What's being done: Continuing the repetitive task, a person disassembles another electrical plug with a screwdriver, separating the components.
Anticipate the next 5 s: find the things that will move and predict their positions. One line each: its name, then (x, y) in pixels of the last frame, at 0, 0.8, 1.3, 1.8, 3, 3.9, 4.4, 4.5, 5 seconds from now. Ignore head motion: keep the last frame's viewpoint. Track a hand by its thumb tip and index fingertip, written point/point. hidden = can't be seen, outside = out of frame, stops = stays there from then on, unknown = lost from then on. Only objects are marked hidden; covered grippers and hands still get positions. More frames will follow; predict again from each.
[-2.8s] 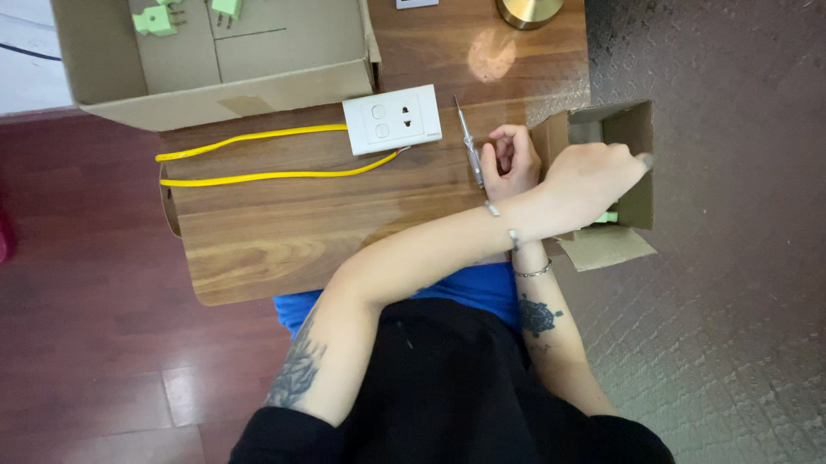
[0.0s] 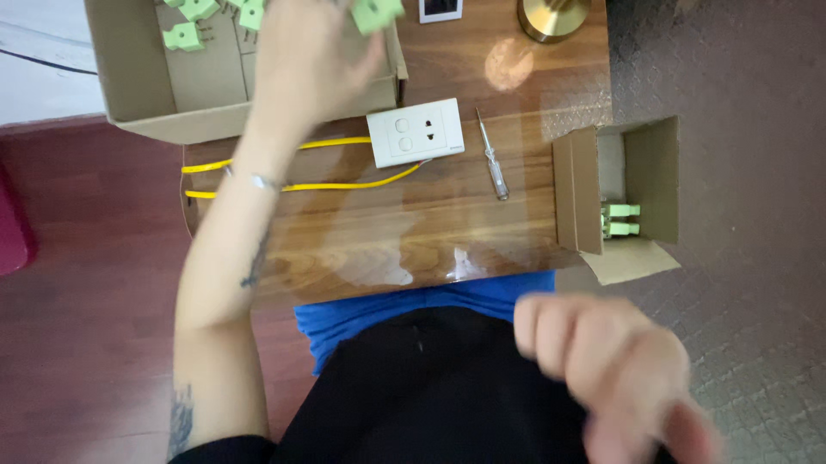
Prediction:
green plug body: hidden (407, 194) (420, 201) (420, 200) (422, 200) (432, 197) stops
clear-handled screwdriver: (492, 159) (492, 159) (492, 159) (492, 159) (492, 159) (489, 159) (491, 163) (494, 164) (484, 187)
right hand: (702, 430)/(606, 425) outside outside outside (579, 390)/(577, 358) (491, 181)/(507, 176) (494, 182)/(509, 180) (498, 182)/(511, 180) (469, 184)/(481, 178)

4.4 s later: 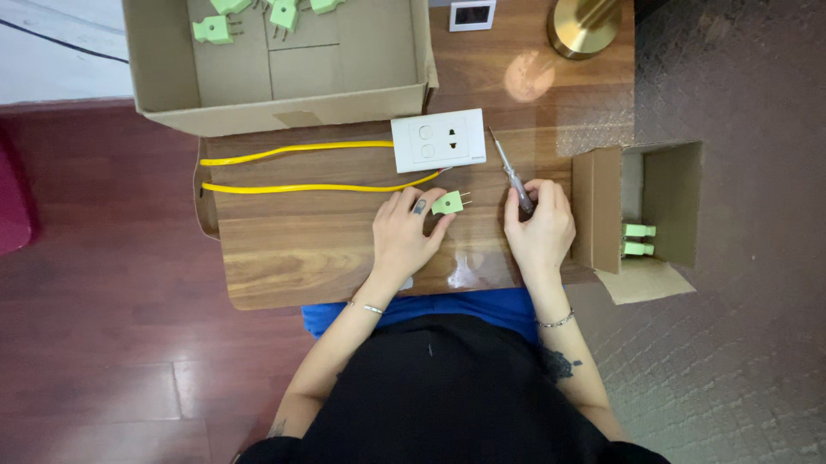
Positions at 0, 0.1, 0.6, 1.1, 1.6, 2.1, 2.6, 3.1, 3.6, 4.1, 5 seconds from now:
clear-handled screwdriver: (511, 174) (515, 175) (510, 199) (478, 192) (477, 188) (466, 191) (465, 199) (472, 204) (470, 208) (459, 206) (471, 200)
right hand: (513, 192)/(528, 192) (517, 193)/(531, 192) (494, 195)/(507, 190) (458, 189)/(475, 187) (456, 188)/(475, 185) (448, 193)/(464, 183) (452, 200)/(453, 197) (477, 200)/(452, 186) (450, 217)/(461, 204) (466, 209)/(445, 198) (463, 213)/(460, 185)

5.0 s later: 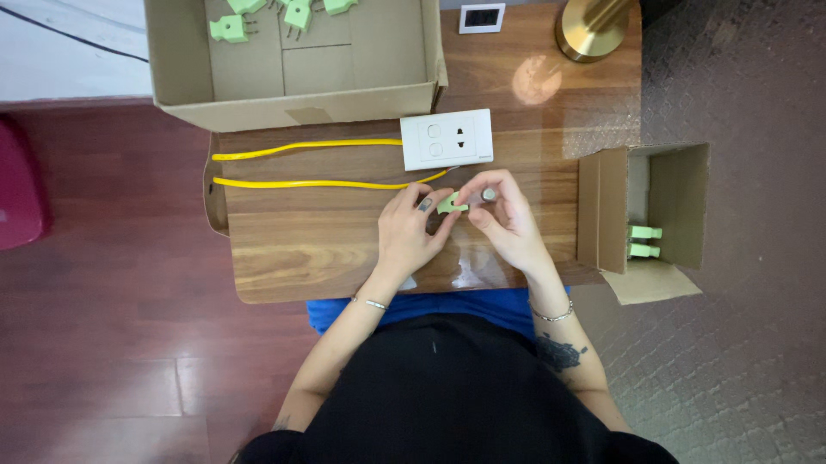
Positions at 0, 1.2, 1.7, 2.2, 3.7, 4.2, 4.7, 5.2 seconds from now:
clear-handled screwdriver: (479, 197) (469, 196) (474, 202) (470, 195) (470, 207) (467, 203) (470, 198) (510, 198)
right hand: (471, 210)/(468, 183) (471, 198)/(455, 187) (451, 215)/(464, 195) (478, 197)/(455, 177) (459, 214)/(457, 200) (449, 223)/(454, 192) (460, 203)/(463, 183) (509, 201)/(516, 190)

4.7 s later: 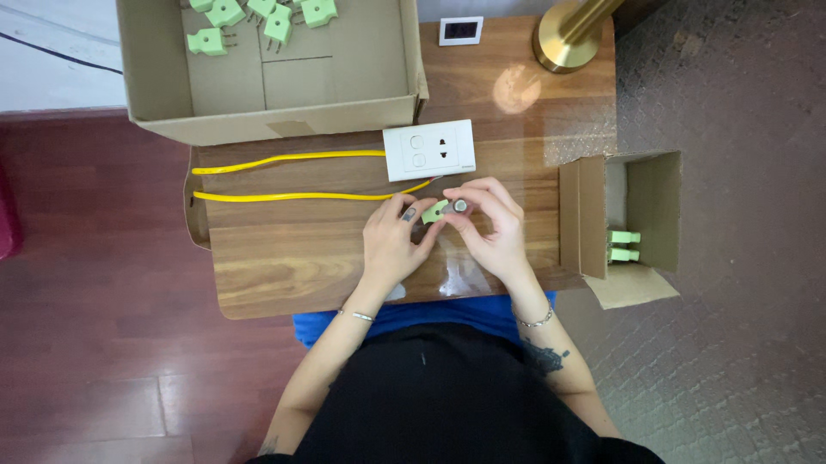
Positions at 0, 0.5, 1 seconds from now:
clear-handled screwdriver: (453, 208) (492, 207) (517, 173)
right hand: (443, 212)/(446, 193) (491, 210)/(497, 199) (512, 194)/(516, 191)

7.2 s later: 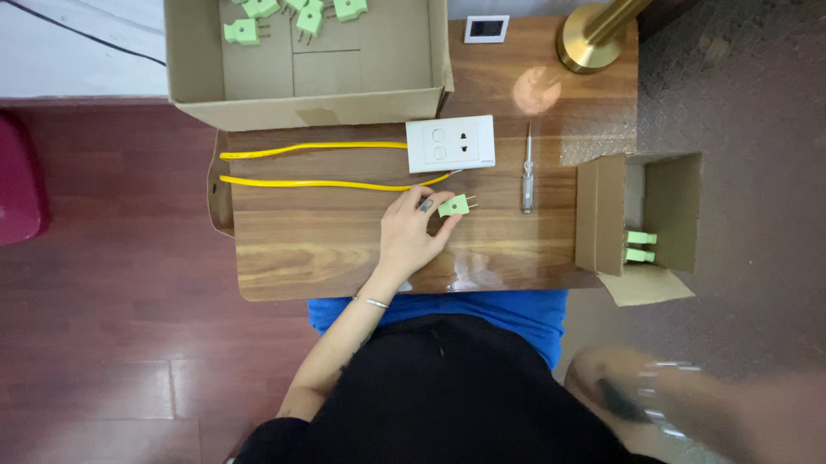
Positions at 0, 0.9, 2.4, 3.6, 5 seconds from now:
green plug cover: hidden hidden (451, 218) (467, 193) (460, 200)
left hand: (456, 216)/(451, 198) (454, 221)/(448, 194) (448, 232)/(446, 210) stops

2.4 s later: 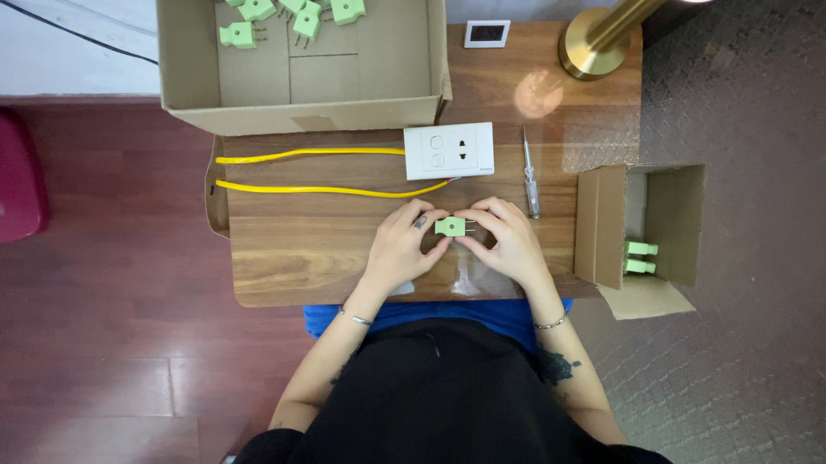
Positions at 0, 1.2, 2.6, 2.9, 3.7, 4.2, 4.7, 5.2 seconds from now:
green plug cover: (450, 226) (467, 200) (460, 208) (473, 205) (480, 196) stops
right hand: (458, 236)/(457, 215) (482, 210)/(474, 193) (477, 212)/(463, 205) (484, 210)/(477, 203) (492, 206)/(486, 201) (478, 220)/(474, 219) stops

